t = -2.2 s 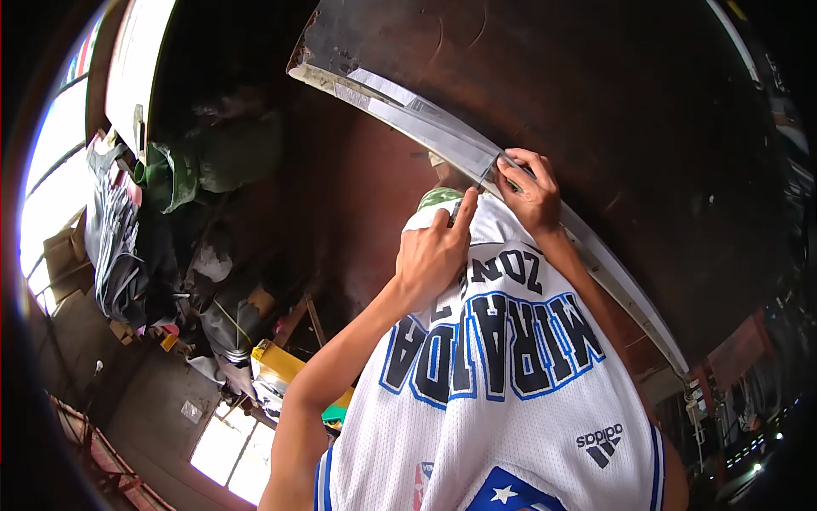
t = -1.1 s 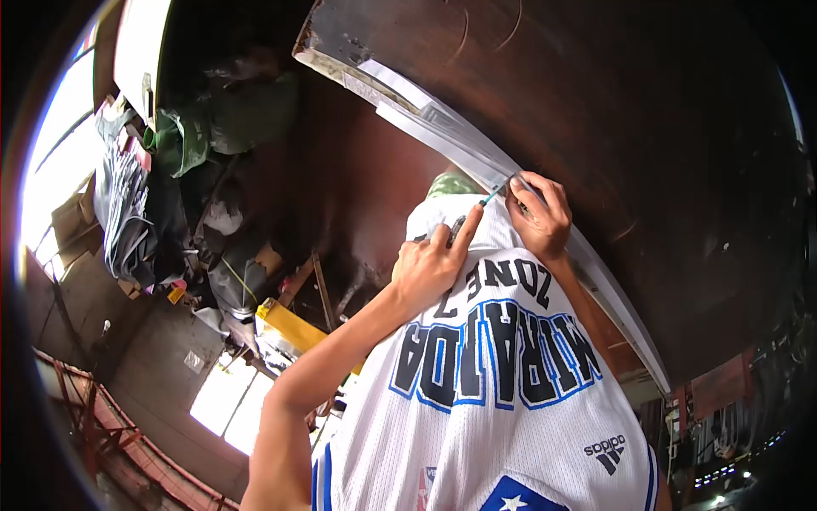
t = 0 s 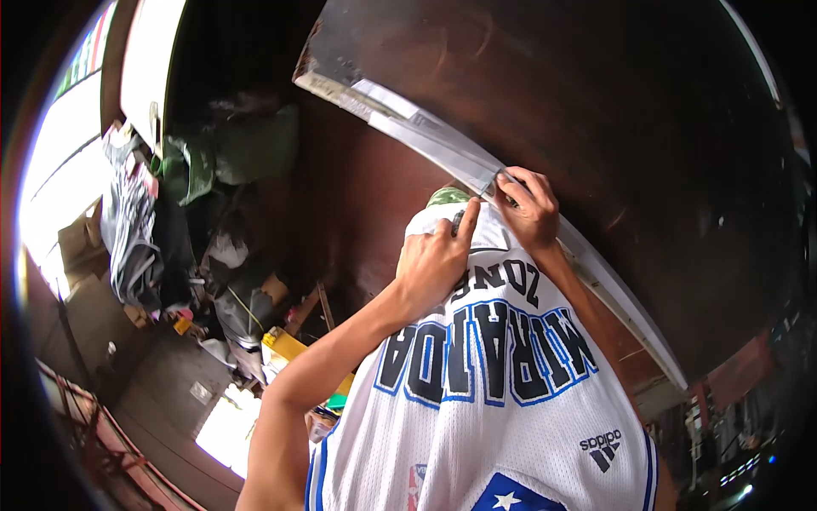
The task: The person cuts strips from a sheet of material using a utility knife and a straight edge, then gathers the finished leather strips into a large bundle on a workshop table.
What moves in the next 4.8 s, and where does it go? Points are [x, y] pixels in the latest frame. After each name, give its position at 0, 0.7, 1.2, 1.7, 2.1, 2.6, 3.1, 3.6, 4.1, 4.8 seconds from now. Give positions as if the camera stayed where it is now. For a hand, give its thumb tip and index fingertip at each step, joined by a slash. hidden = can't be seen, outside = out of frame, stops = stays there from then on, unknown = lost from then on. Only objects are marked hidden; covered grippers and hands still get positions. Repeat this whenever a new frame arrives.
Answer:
utility knife with red handle: [470, 207] [418, 174] [415, 127] [423, 133] [432, 150] [439, 161] [403, 129] [419, 146] [460, 216] [468, 212]
left hand: [457, 245]/[468, 196] [409, 184]/[430, 163] [401, 141]/[422, 126] [402, 143]/[428, 134] [408, 154]/[436, 150] [416, 171]/[440, 155] [385, 144]/[405, 123] [401, 171]/[423, 141] [461, 244]/[471, 206] [457, 255]/[469, 210]
right hand: [502, 186]/[503, 177] [505, 177]/[507, 175] [508, 178]/[509, 173] [506, 179]/[507, 174] [506, 180]/[507, 174] [506, 181]/[506, 173] [505, 183]/[504, 173] [503, 182]/[503, 175] [501, 188]/[503, 187] [493, 198]/[497, 198]

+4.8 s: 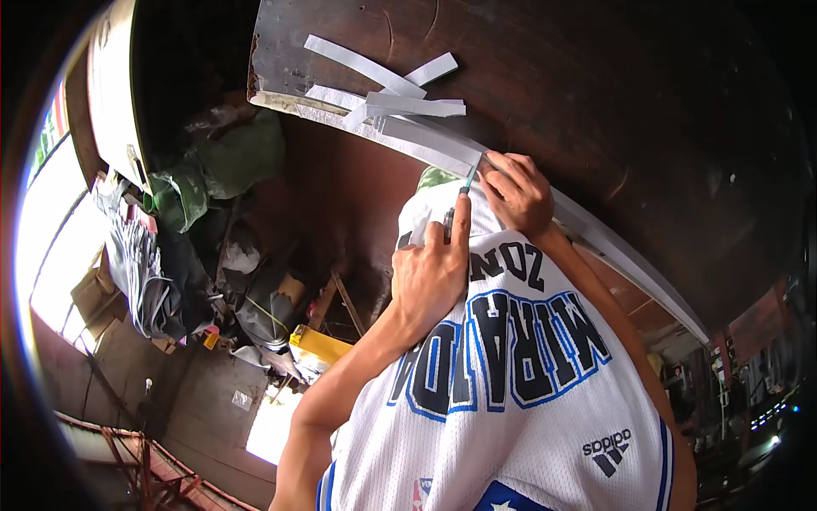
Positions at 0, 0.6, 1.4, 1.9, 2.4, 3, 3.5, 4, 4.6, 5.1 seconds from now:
utility knife with red handle: [461, 199] [463, 182] [471, 170] [470, 181] [467, 187] [477, 161] [463, 189] [452, 204] [463, 181] [473, 164]
left hand: [457, 246]/[461, 198] [464, 237]/[466, 182] [464, 204]/[472, 165] [463, 213]/[468, 174] [458, 220]/[466, 184] [468, 189]/[473, 153] [451, 216]/[462, 178] [447, 230]/[457, 193] [461, 233]/[461, 181] [462, 198]/[470, 162]

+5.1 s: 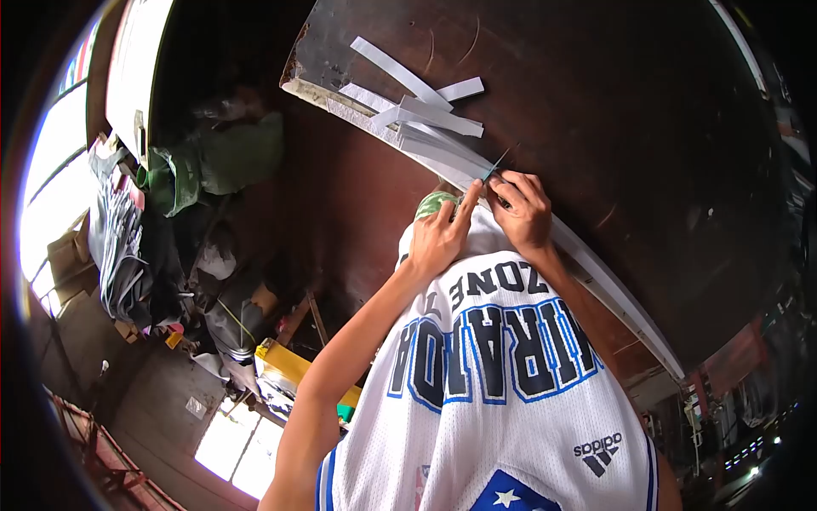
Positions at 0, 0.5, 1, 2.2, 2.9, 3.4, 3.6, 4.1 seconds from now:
utility knife with red handle: [479, 184] [453, 219] [456, 215] [421, 172] [407, 166] [575, 23] stops
bunch of short gray leather strips: [428, 102] [428, 102] [428, 102] [428, 102] [428, 102] [462, 79] [463, 74] [447, 44]
left hand: [462, 217]/[476, 182] [446, 241]/[461, 206] [448, 250]/[462, 205] [421, 174]/[430, 167] [438, 157]/[426, 140] [500, 99]/[512, 47] [483, 102]/[507, 48] [466, 69]/[479, 48]
right hand: [493, 186]/[495, 182] [494, 182]/[495, 182] [493, 187]/[493, 183] [499, 174]/[502, 170] [502, 178]/[503, 172] [514, 163]/[517, 158] stops

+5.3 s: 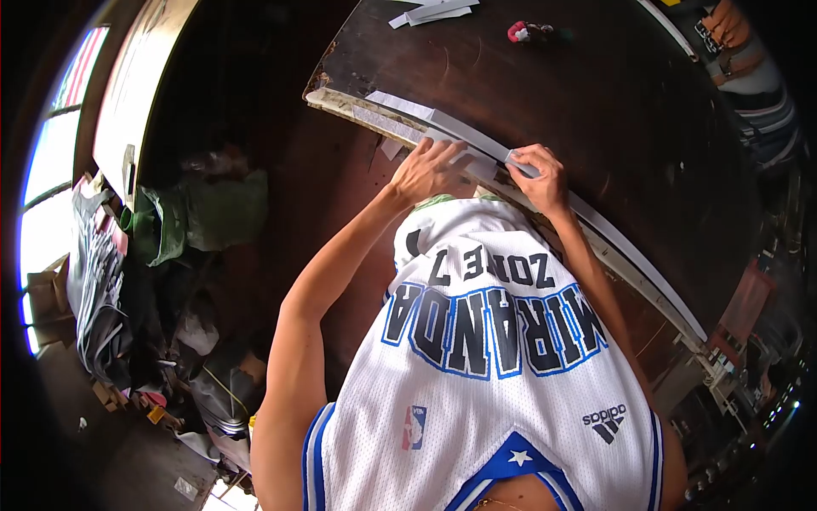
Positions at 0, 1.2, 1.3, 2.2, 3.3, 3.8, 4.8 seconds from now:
utility knife with red handle: [536, 33] [525, 28] [524, 27] [459, 203] [474, 184] [470, 195] [466, 205]
medium gray leather offcut: [421, 139] [405, 16] stops
left hand: [455, 177]/[476, 156] [516, 39]/[517, 20] [517, 41]/[512, 19] [460, 228]/[459, 188] [465, 226]/[467, 179] [470, 219]/[463, 190] [465, 245]/[464, 195]
right hand: [513, 165]/[517, 160] [490, 171]/[493, 163] [488, 171]/[491, 164] [491, 177]/[489, 165] [485, 185]/[486, 174] [491, 183]/[489, 169] [494, 185]/[491, 174]

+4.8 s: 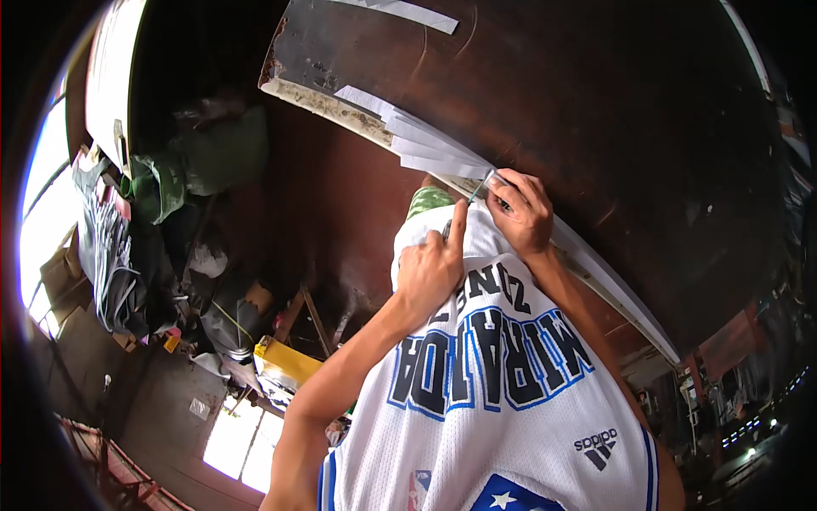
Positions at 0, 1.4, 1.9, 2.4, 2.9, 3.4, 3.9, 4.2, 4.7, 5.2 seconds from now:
utility knife with red handle: [462, 210] [466, 197] [471, 194] [465, 207] [473, 196] [471, 192] [473, 194] [482, 172] [556, 6] [608, 15]
bunch of short gray leather strips: [431, 149] [431, 149] [431, 149] [431, 149] [431, 149] [431, 149] [431, 149] [431, 149] [431, 149] [415, 136]
left hand: [455, 254]/[460, 204] [453, 227]/[459, 188] [450, 245]/[463, 196] [451, 255]/[456, 200] [453, 234]/[463, 196] [450, 245]/[458, 194] [453, 239]/[460, 196] [448, 218]/[460, 186] [537, 72]/[556, 35] [446, 172]/[480, 152]
right hand: [496, 191]/[494, 184] [491, 192]/[492, 183] [496, 184]/[496, 177] [492, 195]/[490, 184] [493, 188]/[492, 180] [494, 184]/[492, 176] [492, 186]/[492, 182] [493, 183]/[495, 178] [487, 173]/[490, 167] [502, 172]/[505, 165]

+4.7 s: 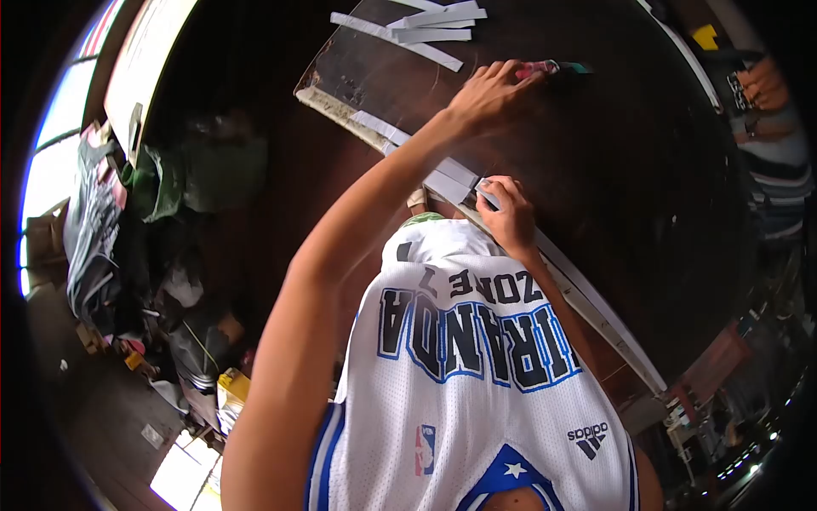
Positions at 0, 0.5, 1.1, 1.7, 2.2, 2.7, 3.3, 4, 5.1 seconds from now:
bunch of short gray leather strips: [442, 174] [423, 162] [492, 12] hidden hidden hidden [428, 10] stops
stack of long gray leather strips: [573, 277] [573, 277] [573, 277] [573, 277] [573, 277] [573, 277] [573, 277] [605, 279] [595, 255]
left hand: [528, 108]/[543, 78] [445, 199]/[478, 178] [532, 47]/[545, 18] [373, 255]/[373, 249] [430, 211]/[432, 211] [448, 219]/[448, 219] [312, 236]/[313, 233] [490, 180]/[508, 165] [380, 65]/[380, 63]
right hand: [483, 196]/[487, 188] [495, 196]/[499, 188] [549, 188]/[556, 181] [518, 178]/[526, 158] [559, 155]/[568, 129] [551, 162]/[554, 132] [487, 176]/[495, 145] [526, 204]/[532, 193] [692, 316]/[687, 329]

